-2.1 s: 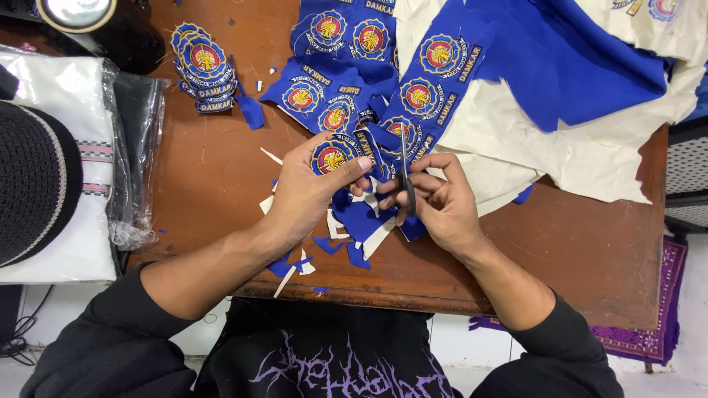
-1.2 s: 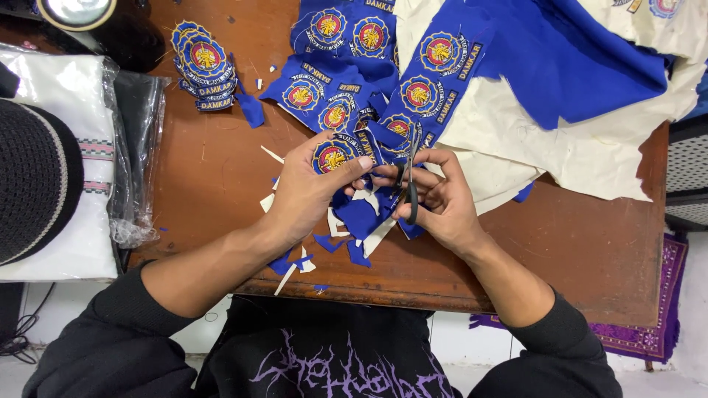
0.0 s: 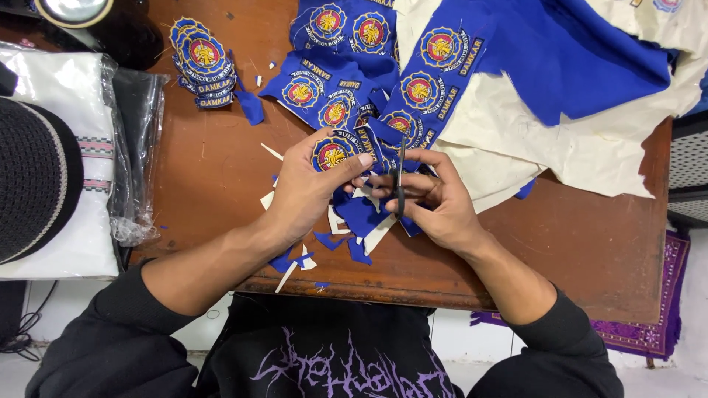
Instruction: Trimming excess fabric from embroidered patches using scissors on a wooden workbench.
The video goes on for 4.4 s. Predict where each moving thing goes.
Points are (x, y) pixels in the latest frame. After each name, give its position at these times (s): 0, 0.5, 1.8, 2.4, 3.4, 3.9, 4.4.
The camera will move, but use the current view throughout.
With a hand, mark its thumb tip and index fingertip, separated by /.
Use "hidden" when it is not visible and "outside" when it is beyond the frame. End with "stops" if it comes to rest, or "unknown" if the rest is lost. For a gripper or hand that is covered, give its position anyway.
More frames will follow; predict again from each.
black-handled scissors: (400, 177) (399, 188) (390, 191) stops
left hand: (370, 156)/(363, 142) (365, 154)/(356, 140) (367, 163)/(360, 156) (368, 168)/(361, 162) (374, 165)/(367, 158) (376, 167)/(369, 161) (379, 169)/(370, 161)
right hand: (385, 207)/(400, 154) (388, 223)/(402, 164) (391, 224)/(394, 184) (390, 223)/(393, 183) (389, 219)/(385, 191) (387, 220)/(375, 186) (376, 217)/(371, 190)

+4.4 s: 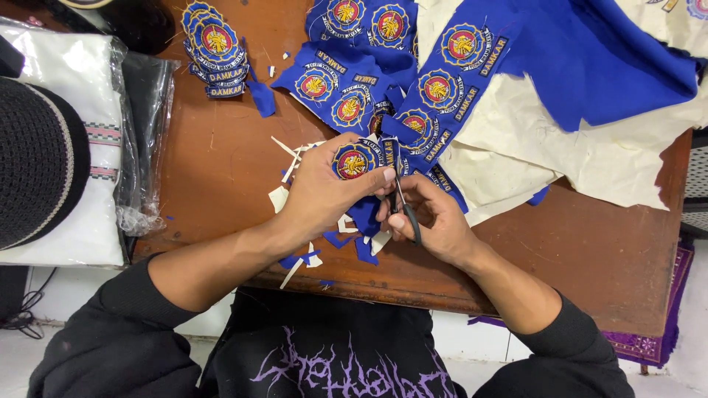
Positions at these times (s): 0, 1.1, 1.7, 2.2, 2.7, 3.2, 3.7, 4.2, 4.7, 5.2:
right hand: (387, 218)/(383, 190) (408, 224)/(387, 195) (398, 222)/(384, 191) (392, 221)/(383, 187) (399, 224)/(385, 192) (407, 224)/(389, 196) (401, 224)/(385, 193) stops

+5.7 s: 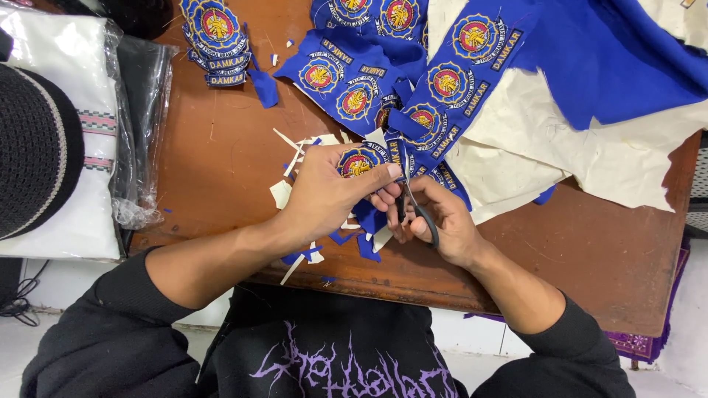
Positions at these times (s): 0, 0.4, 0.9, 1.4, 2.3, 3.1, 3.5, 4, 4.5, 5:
left hand: (401, 169)/(395, 179) (399, 164)/(394, 179) (399, 163)/(394, 177) (398, 163)/(393, 176) (397, 161)/(392, 175) (381, 156)/(379, 160) (389, 158)/(388, 164) (389, 160)/(390, 165) (389, 162)/(390, 168) (394, 166)/(394, 172)

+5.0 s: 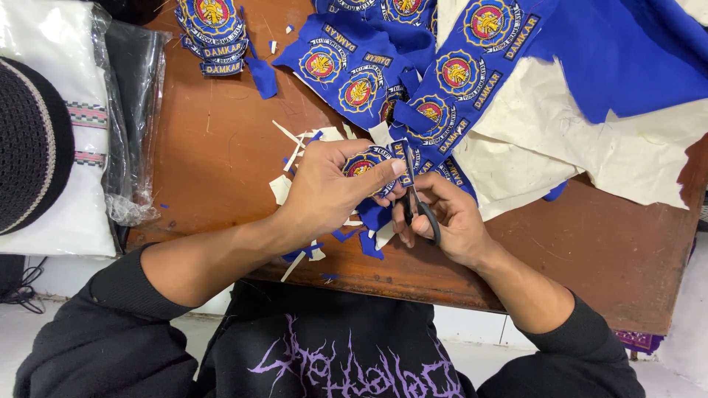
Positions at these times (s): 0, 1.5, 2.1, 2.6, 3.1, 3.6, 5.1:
blue embroidered DAMKAR patch: (372, 169) (373, 177) (373, 180) (372, 179) (373, 179) (373, 179) (375, 186)
left hand: (400, 163)/(399, 170) (390, 159)/(392, 160) (392, 162)/(396, 163) (391, 159)/(394, 160) stops

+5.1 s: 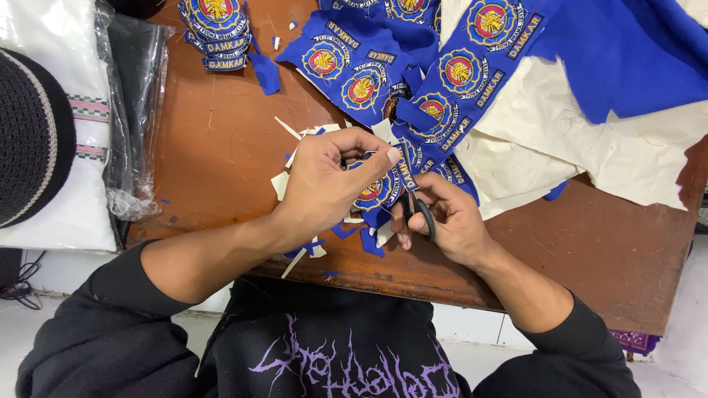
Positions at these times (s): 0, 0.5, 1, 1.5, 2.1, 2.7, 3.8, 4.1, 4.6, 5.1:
blue embroidered DAMKAR patch: (377, 182) (379, 186) (378, 185) (381, 186) (382, 189) (384, 188) (383, 193) (385, 199) stops
left hand: (391, 152)/(394, 153) (395, 156)/(398, 159) (395, 157)/(398, 158) (397, 157)/(401, 160) (395, 158)/(400, 163) (394, 156)/(400, 160) (395, 163)/(399, 168) (399, 166)/(402, 174) (399, 164)/(401, 173) (398, 172)/(402, 179)

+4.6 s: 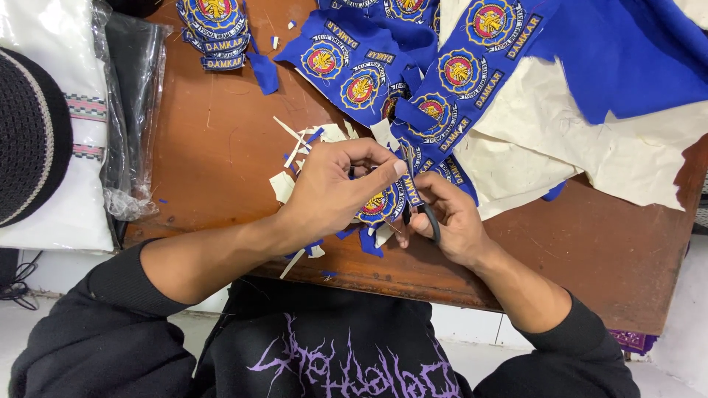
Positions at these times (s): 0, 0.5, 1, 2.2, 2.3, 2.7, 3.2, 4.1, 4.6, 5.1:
black-handled scissors: (415, 197) (417, 196) (417, 198) (417, 202) (417, 202) (415, 198) (462, 152) (467, 155) (442, 160) (477, 148)
blue embroidered DAMKAR patch: (384, 198) (385, 200) (385, 195) (383, 197) (383, 197) (381, 197) (384, 182) (386, 204) (391, 217) (416, 162)
left hand: (399, 164)/(401, 173) (398, 172)/(402, 178) (399, 166)/(405, 169) (399, 166)/(405, 169) (400, 166)/(405, 166) (399, 162)/(403, 165) (389, 143)/(408, 127) (378, 171)/(396, 126) (370, 207)/(428, 170) (406, 177)/(387, 121)
right hand: (406, 222)/(400, 194) (415, 219)/(402, 196) (409, 220)/(400, 193) (408, 221)/(406, 188) (408, 220)/(406, 188) (400, 221)/(400, 186) (452, 168)/(470, 156) (447, 188)/(454, 192) (410, 193)/(416, 188) (444, 171)/(446, 171)

